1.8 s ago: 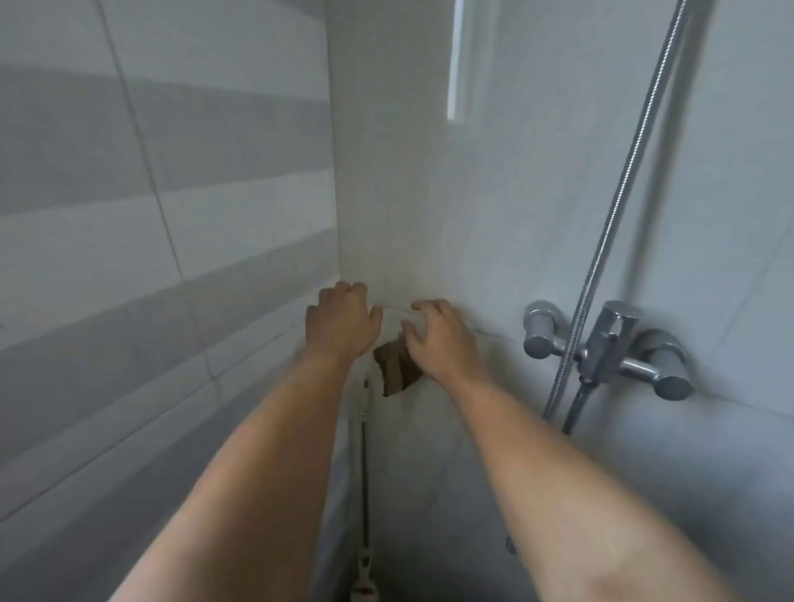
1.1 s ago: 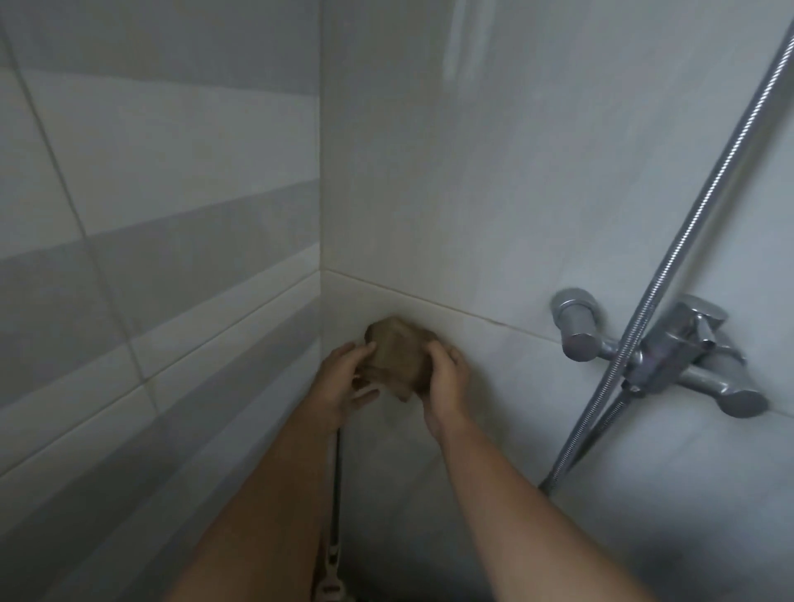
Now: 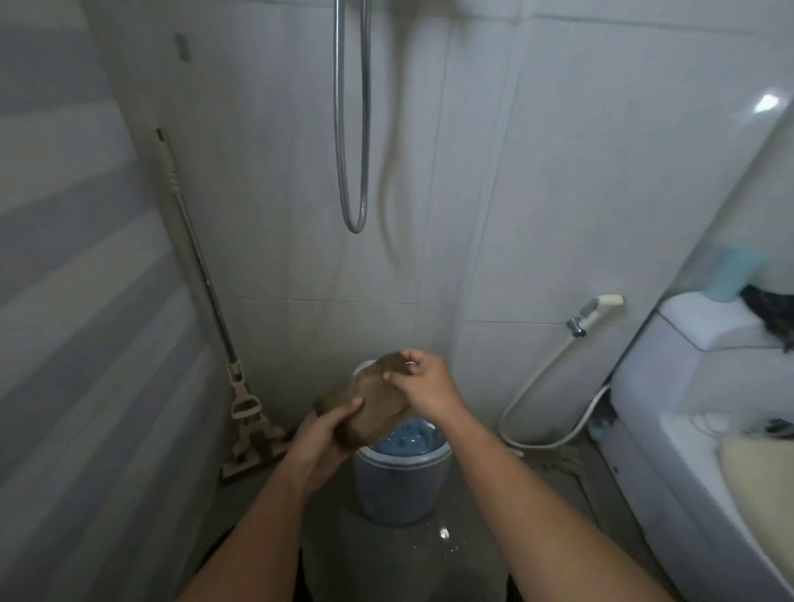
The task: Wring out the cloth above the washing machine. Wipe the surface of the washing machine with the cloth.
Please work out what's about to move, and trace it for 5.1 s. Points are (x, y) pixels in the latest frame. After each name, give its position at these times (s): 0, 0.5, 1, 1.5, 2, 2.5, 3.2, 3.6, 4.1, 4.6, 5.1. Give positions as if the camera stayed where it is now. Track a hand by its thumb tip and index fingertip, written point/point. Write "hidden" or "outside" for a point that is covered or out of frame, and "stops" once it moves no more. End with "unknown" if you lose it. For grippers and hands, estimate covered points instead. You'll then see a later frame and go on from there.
brown cloth: (368, 402) (402, 410) (426, 407) (406, 393) (429, 402) (433, 427) (380, 429) (364, 392) (360, 355) (355, 365) (360, 364)
left hand: (364, 406)/(368, 395) (388, 353)/(408, 395) (430, 357)/(425, 377) (397, 372)/(406, 379) (408, 387)/(408, 396) (418, 399)/(413, 408) (371, 415)/(377, 420) (361, 378)/(366, 376) (335, 418)/(339, 415) (340, 415)/(345, 415) (347, 414)/(349, 415)
right hand: (385, 380)/(386, 370) (397, 385)/(393, 390) (425, 375)/(417, 377) (452, 376)/(442, 368) (431, 387)/(417, 395) (436, 398)/(412, 403) (380, 410)/(367, 418) (368, 381)/(363, 376) (351, 365)/(361, 351) (358, 368)/(358, 357) (360, 367)/(362, 365)

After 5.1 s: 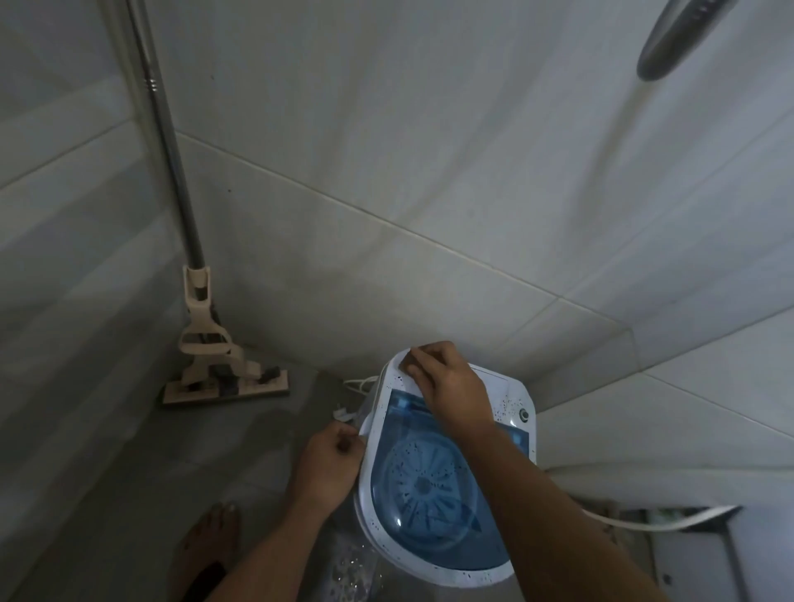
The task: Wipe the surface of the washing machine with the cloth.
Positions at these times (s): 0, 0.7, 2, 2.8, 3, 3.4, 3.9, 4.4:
brown cloth: (413, 360) (408, 358) (435, 357) (427, 401) (421, 397) (411, 394) (514, 386) (517, 388)
right hand: (410, 365)/(412, 354) (403, 371)/(410, 354) (433, 358)/(432, 354) (428, 408)/(425, 393) (428, 399)/(417, 386) (410, 404)/(404, 389) (516, 389)/(515, 378) (524, 399)/(524, 384)

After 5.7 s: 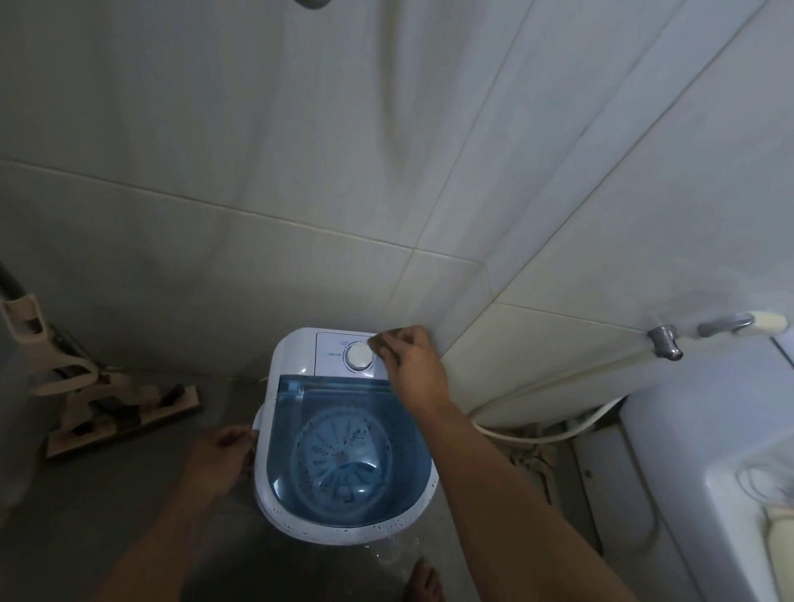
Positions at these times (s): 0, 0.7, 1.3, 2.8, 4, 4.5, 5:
brown cloth: (381, 341) (407, 355) (409, 332) (360, 349) (396, 348) (443, 371) (431, 506)
right hand: (381, 349)/(382, 337) (408, 364)/(409, 349) (413, 340)/(409, 325) (371, 352)/(357, 343) (397, 353)/(391, 347) (444, 377)/(439, 369) (428, 513)/(425, 493)

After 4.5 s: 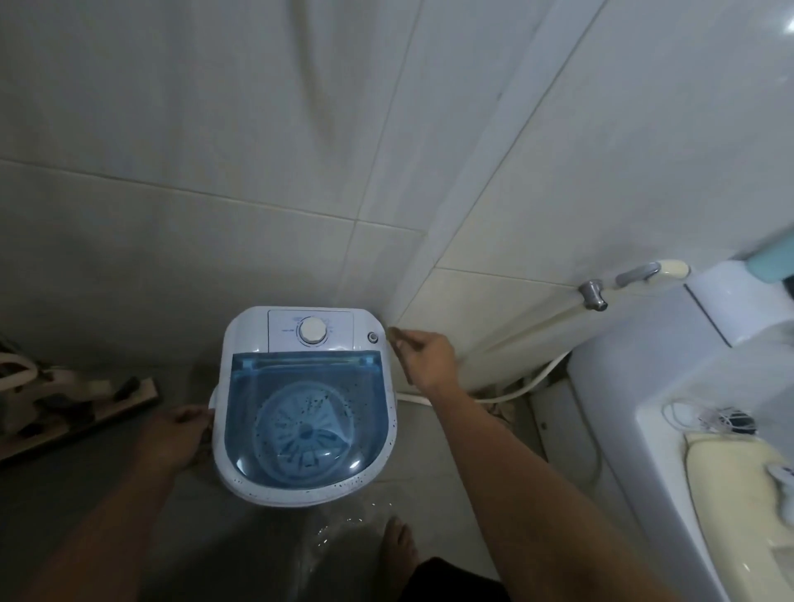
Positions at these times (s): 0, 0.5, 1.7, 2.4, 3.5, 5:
brown cloth: (396, 338) (388, 461) (346, 481) (278, 493) (205, 436) (205, 379)
left hand: (212, 415)/(217, 416) (214, 419)/(217, 416) (213, 416)/(214, 414) (210, 420)/(212, 423) (188, 418)/(212, 410) (194, 422)/(215, 411)
right hand: (396, 343)/(392, 337) (385, 468)/(382, 451) (342, 502)/(339, 473) (279, 520)/(274, 494) (215, 443)/(199, 434) (215, 388)/(196, 378)

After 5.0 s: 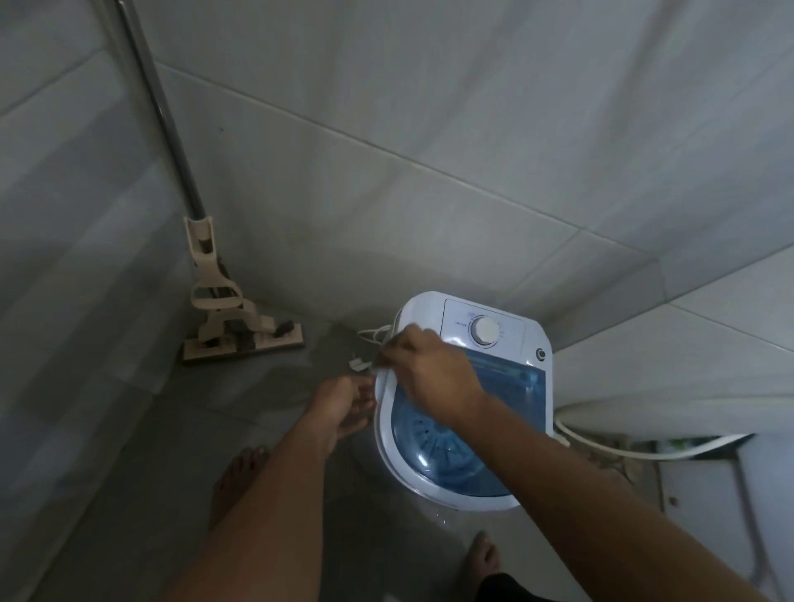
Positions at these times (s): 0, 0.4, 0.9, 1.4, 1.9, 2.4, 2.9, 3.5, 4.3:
brown cloth: (386, 353) (420, 290) (381, 445) (406, 448) (397, 413) (384, 432) (380, 458) (390, 378) (422, 471)
right hand: (393, 364)/(377, 349) (426, 295)/(419, 287) (392, 445)/(371, 439) (412, 466)/(395, 447) (410, 427)/(394, 407) (402, 445)/(380, 434) (397, 470)/(371, 454) (391, 413)/(380, 385) (437, 490)/(421, 464)

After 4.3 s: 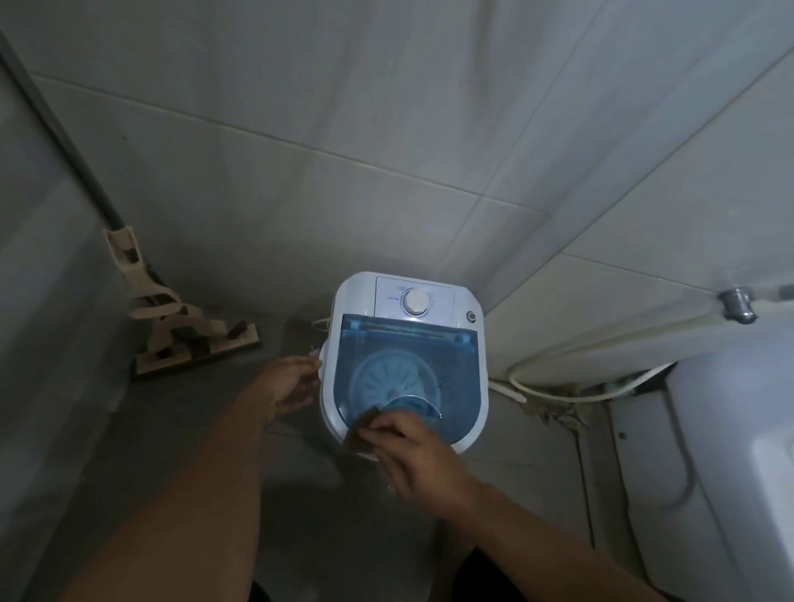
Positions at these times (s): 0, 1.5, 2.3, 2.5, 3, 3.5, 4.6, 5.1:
brown cloth: (361, 433) (442, 420) (411, 426) (413, 427) (431, 425) (317, 465) (350, 290) (348, 341)
left hand: (322, 364)/(325, 362) (324, 368)/(328, 366) (325, 368)/(329, 364) (323, 367)/(326, 365) (320, 367)/(324, 363) (321, 365)/(326, 364) (296, 362)/(321, 363) (323, 361)/(326, 363)
right hand: (376, 447)/(361, 427) (439, 442)/(431, 417) (411, 450)/(405, 426) (418, 447)/(412, 425) (438, 449)/(434, 422) (333, 497)/(316, 465) (357, 311)/(342, 296) (364, 353)/(346, 338)

